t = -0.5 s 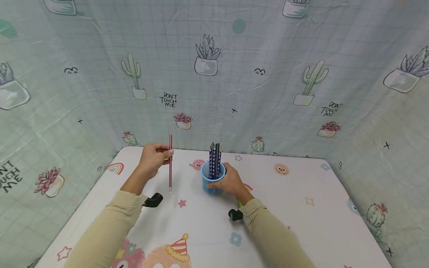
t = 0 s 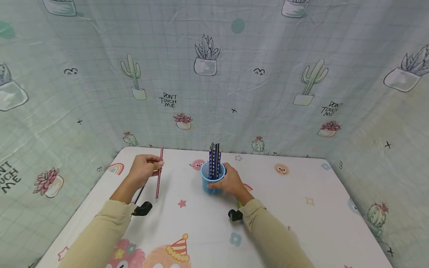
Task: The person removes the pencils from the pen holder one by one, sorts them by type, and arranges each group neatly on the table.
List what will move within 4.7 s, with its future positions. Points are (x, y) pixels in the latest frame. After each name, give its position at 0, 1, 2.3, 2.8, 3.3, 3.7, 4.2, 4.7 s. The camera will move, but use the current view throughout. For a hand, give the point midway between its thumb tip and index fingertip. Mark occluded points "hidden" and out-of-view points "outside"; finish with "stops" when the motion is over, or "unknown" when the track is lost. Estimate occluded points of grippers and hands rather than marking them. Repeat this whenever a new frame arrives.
red striped pencil: (160, 174) (144, 191) (137, 197) stops
left hand: (161, 162) (148, 182) (141, 189) (139, 189) (139, 187) (150, 179) (180, 172) (205, 171)

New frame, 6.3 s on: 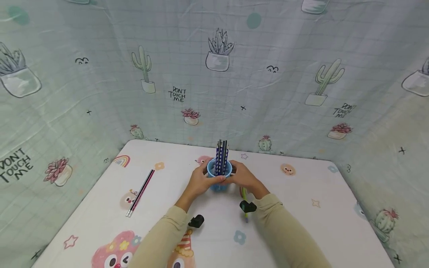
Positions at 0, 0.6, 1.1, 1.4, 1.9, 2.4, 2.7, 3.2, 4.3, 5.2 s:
blue pencil with white dots: hidden hidden (225, 162) (226, 160) (235, 148) (246, 158) (250, 169) (251, 183) (250, 198) (248, 200)
right hand: (220, 173) (228, 155) (224, 151) (226, 148) (235, 130) (245, 139) (246, 150) (246, 164) (244, 180) (244, 184)

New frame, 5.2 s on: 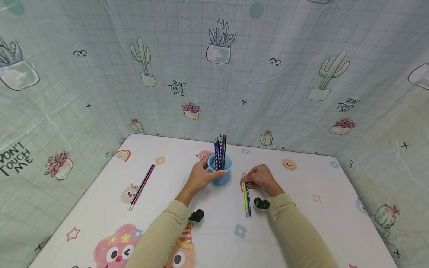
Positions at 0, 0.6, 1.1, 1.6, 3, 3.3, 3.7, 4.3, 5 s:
left hand: (219, 162) (219, 162) (219, 163) (219, 163) (219, 164) (219, 164) (219, 164) (217, 159) (217, 141)
right hand: (244, 179) (244, 181) (244, 180) (244, 180) (227, 170) (221, 170) stops

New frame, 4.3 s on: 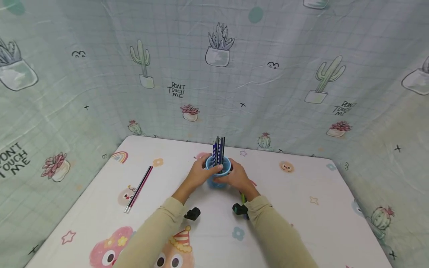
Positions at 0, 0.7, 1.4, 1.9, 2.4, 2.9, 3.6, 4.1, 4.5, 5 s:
black striped pencil: hidden (217, 152) (208, 129) (189, 144) (168, 160) (159, 172) (150, 180) (147, 184) (146, 185) (144, 187)
left hand: (215, 160) (215, 142) (204, 119) (188, 129) (171, 144) (164, 156) (155, 164) (153, 170) (151, 173) (150, 176)

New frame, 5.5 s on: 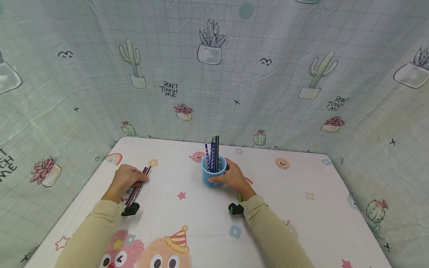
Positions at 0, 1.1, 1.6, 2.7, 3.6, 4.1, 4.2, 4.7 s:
left hand: (143, 180) (139, 178) (149, 171) (210, 163) stops
right hand: (212, 169) (212, 169) (212, 169) (211, 169) (223, 165) (213, 152) (209, 150) (202, 151)

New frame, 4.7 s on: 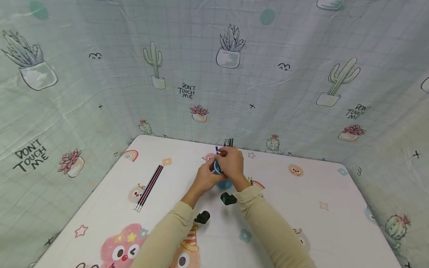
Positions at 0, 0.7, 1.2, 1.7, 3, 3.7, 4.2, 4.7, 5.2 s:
blue pencil with white dots: (219, 158) (229, 149) (251, 142) (259, 161) (259, 191) (257, 199) stops
right hand: (216, 153) (227, 136) (252, 128) (259, 145) (256, 176) (253, 185) (252, 186) (252, 185) (251, 178)

